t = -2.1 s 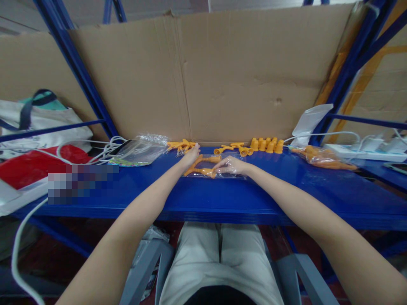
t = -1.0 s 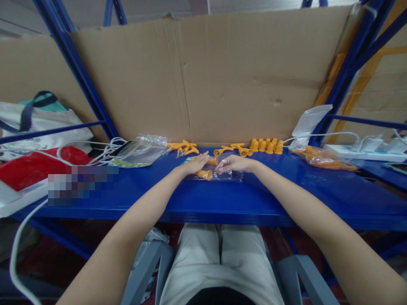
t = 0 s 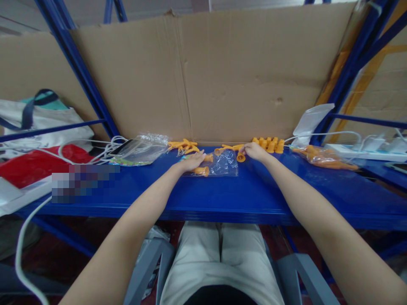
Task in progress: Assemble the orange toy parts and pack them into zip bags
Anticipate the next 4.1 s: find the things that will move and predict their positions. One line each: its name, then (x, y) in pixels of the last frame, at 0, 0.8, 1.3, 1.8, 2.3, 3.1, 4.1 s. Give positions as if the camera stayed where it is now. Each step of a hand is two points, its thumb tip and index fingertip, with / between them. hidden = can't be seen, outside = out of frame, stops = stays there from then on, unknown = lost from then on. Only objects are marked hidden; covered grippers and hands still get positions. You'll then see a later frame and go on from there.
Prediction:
orange toy leg: (242, 156) (239, 158) (243, 158) (248, 151) (232, 159) (227, 158) (225, 161)
right hand: (246, 150)/(238, 152) (236, 160)/(238, 158) (244, 159)/(246, 158) (255, 157)/(253, 158) (239, 161)/(239, 164) (235, 160)/(235, 162) (228, 163)/(231, 168)

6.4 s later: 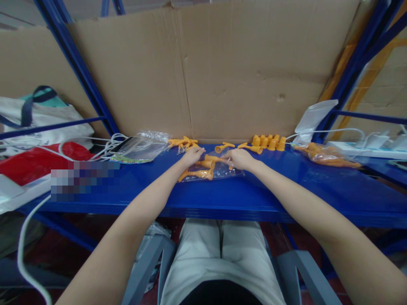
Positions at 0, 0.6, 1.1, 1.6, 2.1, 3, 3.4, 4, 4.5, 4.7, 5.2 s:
orange toy leg: (218, 160) (215, 158) (210, 157) (205, 158) (207, 158) (209, 155) stops
left hand: (204, 148)/(206, 153) (206, 152)/(207, 154) (208, 150)/(210, 152) (191, 150)/(190, 152) unknown
right hand: (223, 160)/(219, 161) (222, 159)/(217, 156) (219, 157)/(216, 153) (218, 161)/(221, 160) (221, 158)/(224, 158) (221, 157)/(223, 153) (218, 159)/(219, 153) (220, 162)/(215, 161) (219, 163)/(215, 160) (219, 162)/(214, 160) (226, 156)/(221, 158)

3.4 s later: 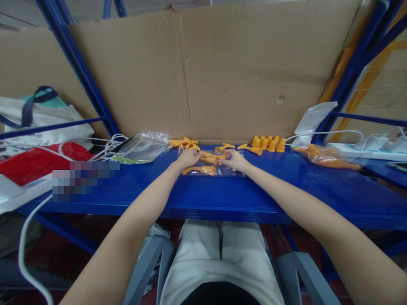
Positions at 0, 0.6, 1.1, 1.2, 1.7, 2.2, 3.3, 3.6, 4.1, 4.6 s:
orange toy leg: (251, 149) (251, 149) (251, 149) (251, 149) (251, 149) (249, 148) (250, 153) (240, 150) (224, 158) (221, 160)
right hand: (218, 160)/(219, 154) (220, 163)/(215, 162) (219, 164)/(215, 161) (219, 163)/(214, 161) (226, 157)/(221, 159) (251, 150)/(251, 148) (252, 153)/(252, 150) (246, 151)/(245, 151) (232, 158)/(230, 159) (225, 162)/(223, 163)

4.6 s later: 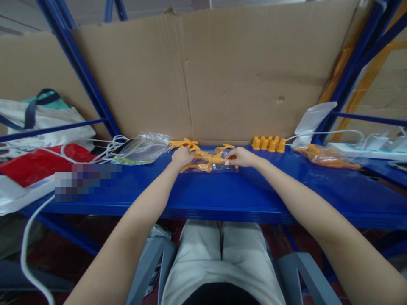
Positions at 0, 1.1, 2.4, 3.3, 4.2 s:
clear zip bag with orange parts: (207, 162) (209, 162) (210, 163) (217, 164) (219, 165)
left hand: (195, 153)/(190, 156) (197, 152)/(193, 156) (197, 151)/(195, 155) (205, 154)/(208, 152) (207, 156)/(209, 152)
right hand: (226, 163)/(224, 163) (228, 162)/(223, 161) (227, 163)/(227, 168) (234, 148)/(230, 145) (233, 153)/(228, 150)

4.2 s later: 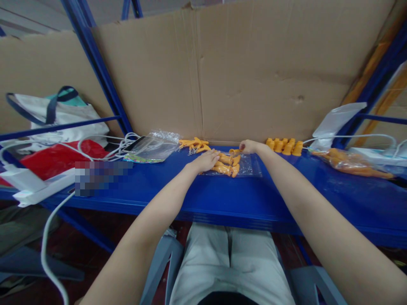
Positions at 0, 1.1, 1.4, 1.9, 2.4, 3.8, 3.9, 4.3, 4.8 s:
orange toy leg: (238, 152) (260, 155) (261, 162) (255, 162) (246, 161) (239, 161) (239, 161) (236, 160) (235, 161)
left hand: (218, 156)/(219, 152) (218, 156)/(219, 152) (218, 156)/(218, 152) (218, 156)/(219, 151) (212, 150)/(214, 147) (214, 155)/(217, 153) (214, 154)/(217, 153) (217, 152)/(218, 154) (226, 157)/(227, 157)
right hand: (244, 154)/(239, 151) (263, 157)/(261, 155) (266, 165)/(264, 163) (259, 166)/(258, 164) (249, 163)/(246, 165) (239, 166)/(236, 164) (239, 166)/(235, 165) (235, 165)/(235, 167) (234, 165)/(237, 169)

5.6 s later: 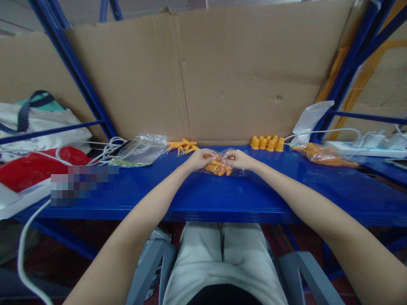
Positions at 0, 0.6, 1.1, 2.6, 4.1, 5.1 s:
left hand: (215, 158)/(216, 159) (215, 156)/(216, 157) (209, 148)/(210, 149) (202, 154)/(201, 156) (210, 159)/(209, 160) (209, 153)/(206, 158)
right hand: (223, 162)/(223, 163) (225, 159)/(235, 164) (220, 156)/(226, 159) (219, 166)/(225, 171) (218, 168)/(226, 171) (232, 156)/(236, 158)

